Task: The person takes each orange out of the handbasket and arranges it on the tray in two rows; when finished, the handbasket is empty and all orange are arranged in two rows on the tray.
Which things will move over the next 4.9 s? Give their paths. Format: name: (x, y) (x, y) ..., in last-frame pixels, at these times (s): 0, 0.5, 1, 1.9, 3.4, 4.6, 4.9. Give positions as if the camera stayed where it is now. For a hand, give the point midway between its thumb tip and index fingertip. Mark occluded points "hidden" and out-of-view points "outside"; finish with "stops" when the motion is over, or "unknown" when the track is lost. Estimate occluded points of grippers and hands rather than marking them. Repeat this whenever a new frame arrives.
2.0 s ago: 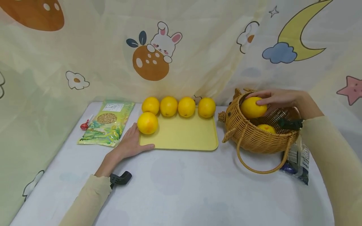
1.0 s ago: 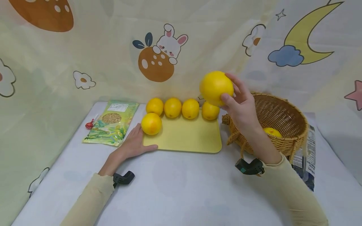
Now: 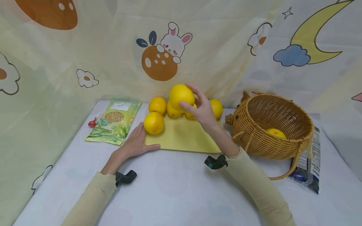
yellow orange: (182, 99) (176, 116) (173, 120) (173, 123) (176, 125) stops
right hand: (184, 93) (173, 112) (170, 119) (169, 123) (200, 125) (248, 84) (260, 82)

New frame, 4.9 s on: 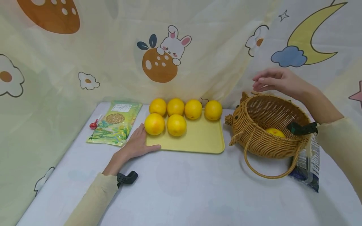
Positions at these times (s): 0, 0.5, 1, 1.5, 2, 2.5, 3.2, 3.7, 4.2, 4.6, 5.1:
yellow orange: (274, 134) (274, 134) (274, 134) (274, 134) (274, 134) (274, 134) (273, 134) (272, 133) (270, 132) (266, 122) (276, 91)
right hand: (258, 82) (260, 102) (257, 112) (260, 124) (259, 134) (261, 137) (261, 138) (261, 135) (258, 130) (261, 117) (281, 82)

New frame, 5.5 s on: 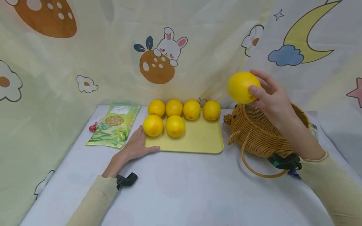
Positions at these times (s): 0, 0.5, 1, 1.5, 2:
yellow orange: (244, 88) (210, 93) (194, 103) (191, 113) (191, 119)
right hand: (253, 78) (215, 85) (198, 96) (193, 107) (191, 113)

